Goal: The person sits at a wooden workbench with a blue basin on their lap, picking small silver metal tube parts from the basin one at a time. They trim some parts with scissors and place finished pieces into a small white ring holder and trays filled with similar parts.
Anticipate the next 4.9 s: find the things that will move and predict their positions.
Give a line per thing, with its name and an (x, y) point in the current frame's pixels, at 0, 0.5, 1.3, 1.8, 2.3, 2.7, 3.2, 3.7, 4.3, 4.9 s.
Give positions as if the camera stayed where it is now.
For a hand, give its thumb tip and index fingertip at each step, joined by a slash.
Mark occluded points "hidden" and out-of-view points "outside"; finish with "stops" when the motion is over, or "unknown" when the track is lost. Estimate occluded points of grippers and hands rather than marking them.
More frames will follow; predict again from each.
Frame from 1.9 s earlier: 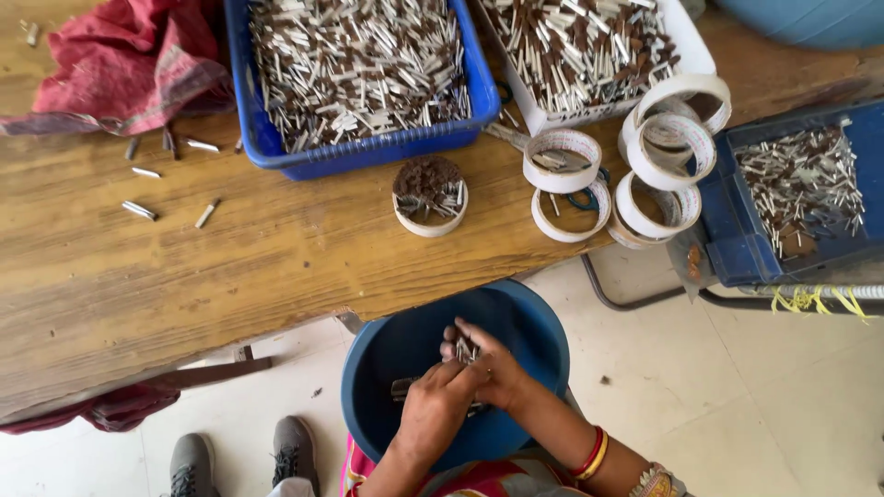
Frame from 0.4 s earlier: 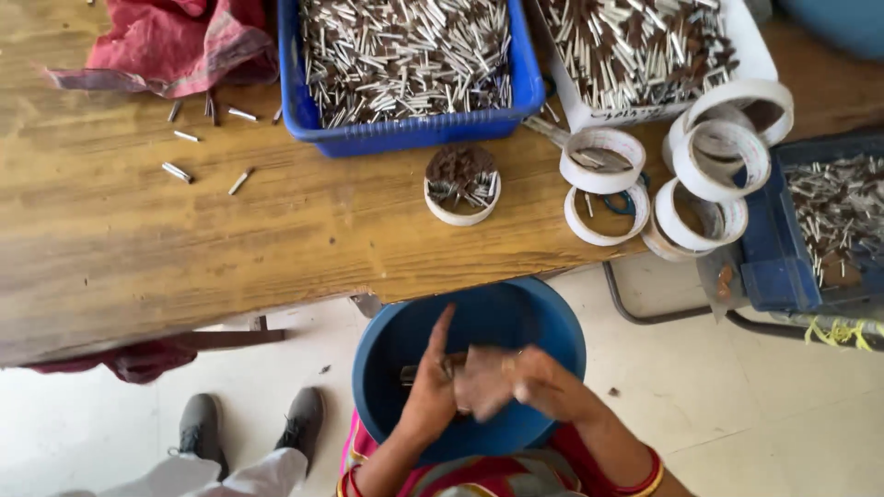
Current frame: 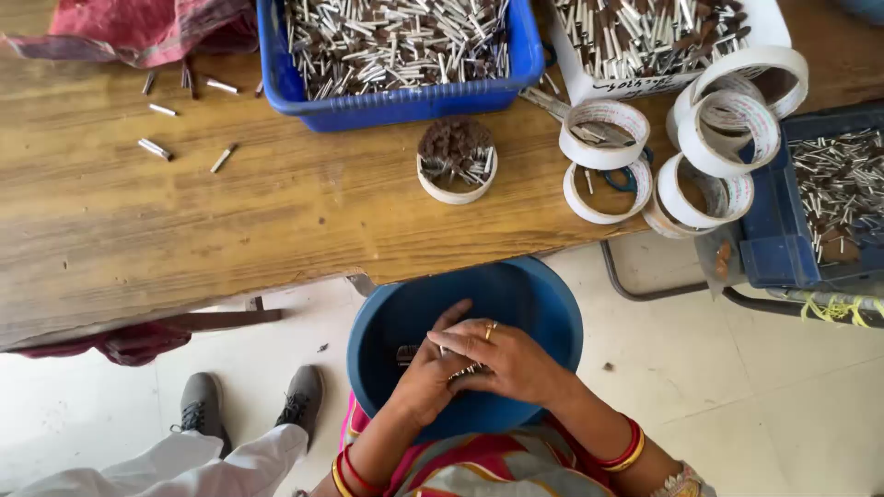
first bunch of silver tubes with brown bristles: (464, 367) (447, 350) (439, 345) (439, 343) (442, 345) (443, 347) (446, 341) (443, 341) stops
left hand: (475, 348)/(469, 303) (471, 350)/(454, 298) (463, 346)/(449, 298) (463, 343)/(449, 297) (463, 349)/(449, 292) (468, 348)/(457, 297) (467, 346)/(457, 301) (466, 346)/(454, 298) stops
right hand: (457, 388)/(440, 333) (476, 332)/(475, 336) (479, 315)/(474, 315) (469, 324)/(467, 325) (479, 316)/(473, 319) (470, 326)/(461, 326) (489, 317)/(475, 327) (485, 306)/(477, 321) (472, 324)/(464, 325) (470, 313)/(465, 320)

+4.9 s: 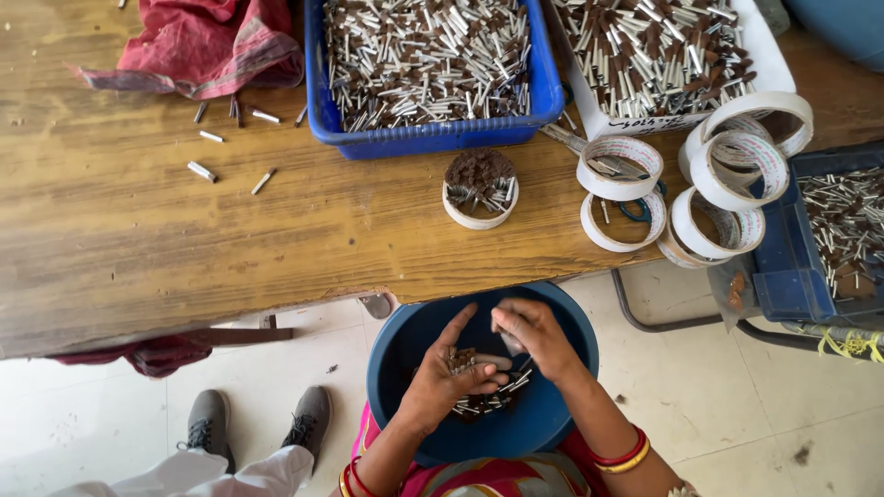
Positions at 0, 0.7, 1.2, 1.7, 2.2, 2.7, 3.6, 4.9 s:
first bunch of silver tubes with brown bristles: (460, 360) (451, 350) (463, 350) (443, 346) (442, 353) (447, 362) (476, 360) (465, 366)
scissors with dark teal handles: hidden hidden hidden hidden (499, 377) (518, 359) hidden hidden
left hand: (490, 365)/(471, 308) (467, 347)/(466, 314) (481, 359)/(465, 304) (459, 346)/(463, 316) (454, 347)/(459, 325) (475, 369)/(478, 316) (493, 366)/(483, 312) (473, 351)/(469, 330)
right hand: (488, 328)/(484, 334) (488, 308)/(487, 307) (509, 318)/(502, 325) (513, 348)/(520, 353) (518, 396)/(507, 362) (551, 390)/(526, 343) (517, 341)/(509, 345) (509, 322)/(502, 334)

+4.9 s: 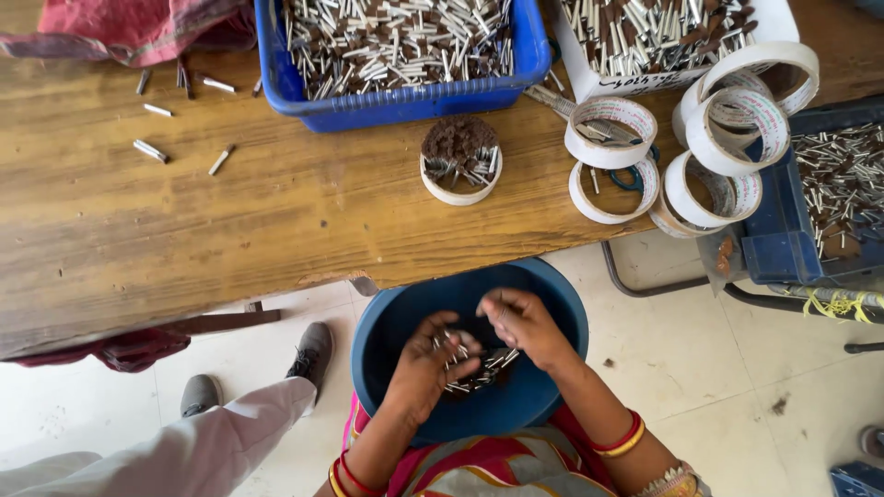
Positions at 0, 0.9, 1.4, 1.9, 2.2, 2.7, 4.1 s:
left hand: (455, 332)/(451, 310) (466, 339)/(457, 295) (440, 329)/(438, 304) (460, 343)/(446, 287) (468, 344)/(453, 287) (470, 346)/(455, 287) (467, 343)/(456, 300)
right hand: (491, 301)/(484, 313) (484, 317)/(480, 316) (482, 199)/(475, 174) (484, 310)/(480, 316) (489, 307)/(484, 314) (477, 307)/(473, 313) (474, 313)/(470, 311)

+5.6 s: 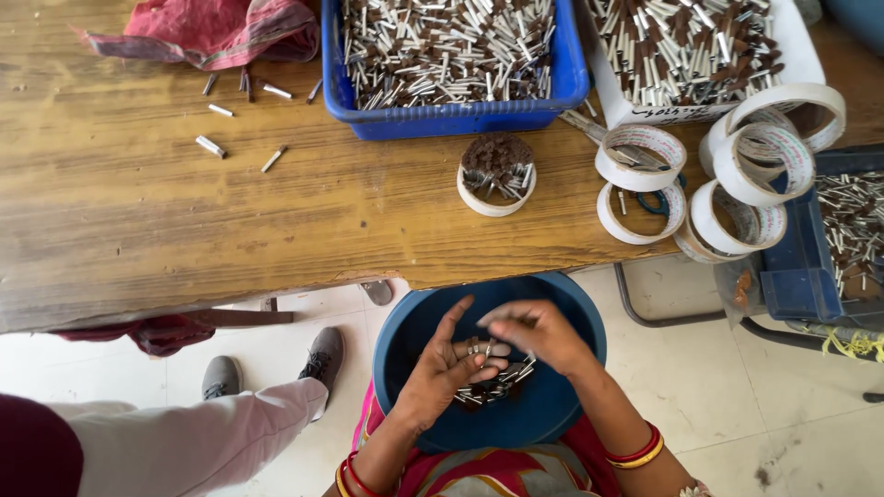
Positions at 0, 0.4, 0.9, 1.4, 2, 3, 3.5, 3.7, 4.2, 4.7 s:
first bunch of silver tubes with brown bristles: (478, 349) (487, 345) (490, 327) hidden hidden hidden hidden hidden hidden hidden
second bunch of silver tubes with brown bristles: (496, 159) (496, 159) (496, 159) (492, 166) (487, 173) (500, 228) (412, 204) (420, 206) (409, 203) (483, 401)
left hand: (483, 357)/(469, 299) (483, 359)/(468, 300) (473, 344)/(453, 295) (459, 331)/(443, 289) (464, 140)/(464, 127) (517, 257)/(504, 155) (446, 206)/(440, 166) (446, 208)/(440, 167) (435, 202)/(429, 176) (497, 356)/(486, 299)
right hand: (497, 326)/(489, 329) (477, 337)/(475, 340) (482, 327)/(478, 327) (454, 183)/(460, 149) (486, 177)/(514, 189) (470, 238)/(477, 229) (449, 28)/outside (405, 1)/outside (455, 59)/outside (476, 412)/(451, 367)

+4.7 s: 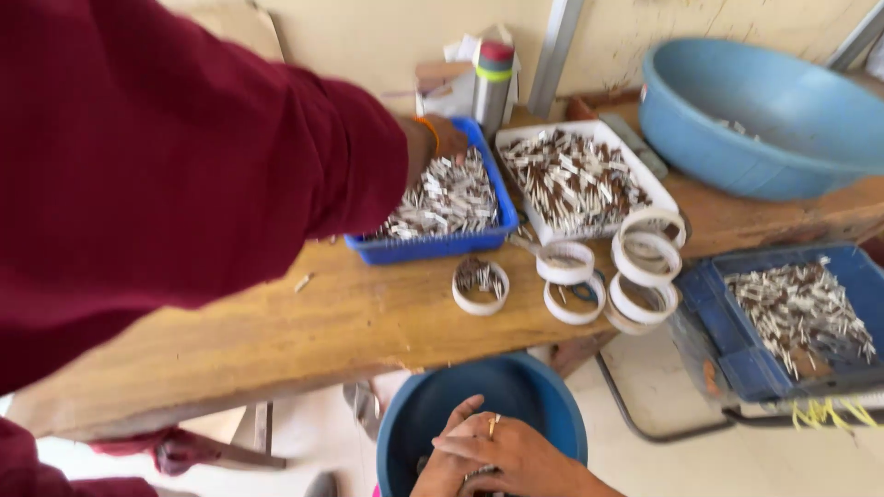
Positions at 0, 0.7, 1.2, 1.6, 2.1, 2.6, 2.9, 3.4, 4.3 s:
second bunch of silver tubes with brown bristles: (479, 483) (490, 476) (478, 471) (475, 477) (470, 459) (461, 456) (463, 449) stops
left hand: (489, 445)/(476, 395) (515, 480)/(465, 407) (510, 476)/(466, 409) (489, 459)/(480, 424) (487, 455)/(475, 409) (483, 453)/(465, 405) (480, 447)/(463, 402) (479, 445)/(465, 407) (479, 444)/(465, 398)
right hand: (472, 492)/(444, 438) (518, 489)/outside (482, 462)/(484, 459) outside/(446, 436) (483, 461)/(476, 424) (486, 441)/(485, 441) (496, 427)/(493, 432) (493, 413)/(490, 417) (493, 420)/(487, 428)

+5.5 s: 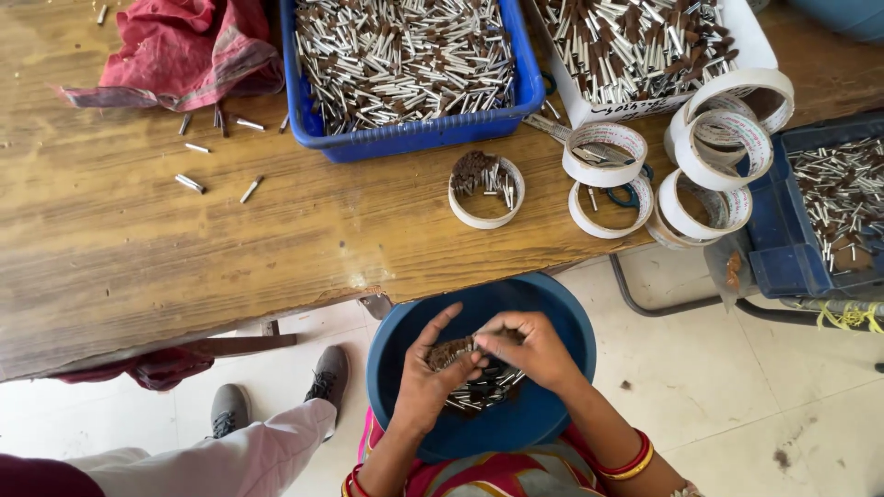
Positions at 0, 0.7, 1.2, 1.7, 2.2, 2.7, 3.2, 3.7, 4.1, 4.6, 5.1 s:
second bunch of silver tubes with brown bristles: (450, 355) (448, 353) (450, 350) (452, 352) (448, 353) (448, 351) (451, 362) (429, 348) (430, 344) (443, 347) (458, 348)
left hand: (474, 355)/(461, 307) (474, 352)/(462, 308) (470, 354)/(458, 307) (473, 358)/(461, 307) (468, 355)/(461, 315) (474, 354)/(463, 313) (473, 361)/(464, 318) (448, 349)/(445, 318) (446, 344)/(442, 317) (463, 347)/(447, 299) (481, 353)/(465, 300)
right hand: (479, 342)/(476, 342) (482, 339)/(476, 338) (492, 326)/(487, 333) (497, 321)/(489, 328) (498, 315)/(493, 328) (480, 343)/(476, 339) (480, 334)/(475, 335) (475, 397)/(484, 389) (476, 396)/(475, 384) (478, 330)/(470, 325) (493, 321)/(489, 327)

